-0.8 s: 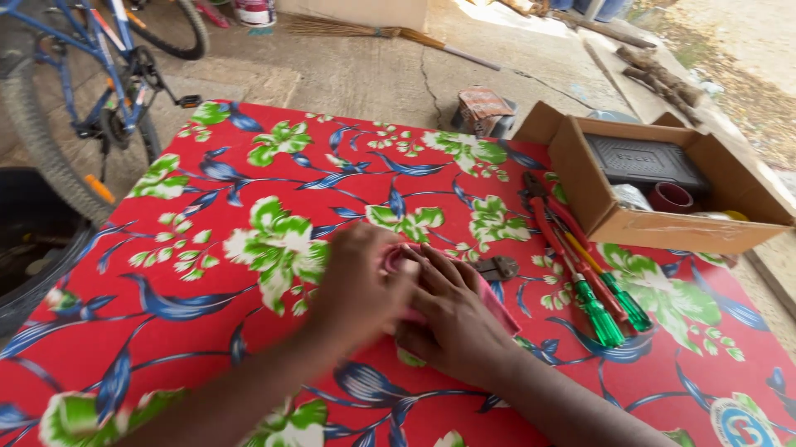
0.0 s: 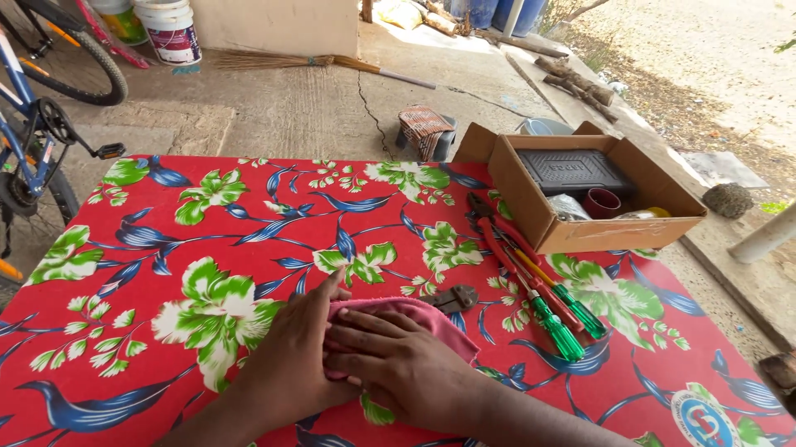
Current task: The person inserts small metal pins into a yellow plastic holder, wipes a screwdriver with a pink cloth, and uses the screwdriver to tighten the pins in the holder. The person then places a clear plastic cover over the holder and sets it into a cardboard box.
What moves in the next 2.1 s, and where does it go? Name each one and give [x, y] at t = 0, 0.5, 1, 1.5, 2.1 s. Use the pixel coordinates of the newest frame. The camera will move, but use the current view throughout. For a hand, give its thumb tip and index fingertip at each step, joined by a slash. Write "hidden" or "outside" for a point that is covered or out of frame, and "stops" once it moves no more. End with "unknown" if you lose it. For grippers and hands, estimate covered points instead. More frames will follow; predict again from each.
pink cloth: [417, 323] [401, 313] [402, 308] [412, 285] [378, 318]
red-handled pliers: [435, 302] [381, 350] [382, 339] [375, 334] [351, 349]
left hand: [363, 382]/[340, 266] [368, 382]/[341, 276] [370, 385]/[348, 291] [364, 377]/[349, 298] [355, 381]/[343, 314]
right hand: [365, 393]/[330, 360] [408, 360]/[367, 324] [429, 326]/[404, 294] [411, 332]/[403, 280] [417, 342]/[369, 306]

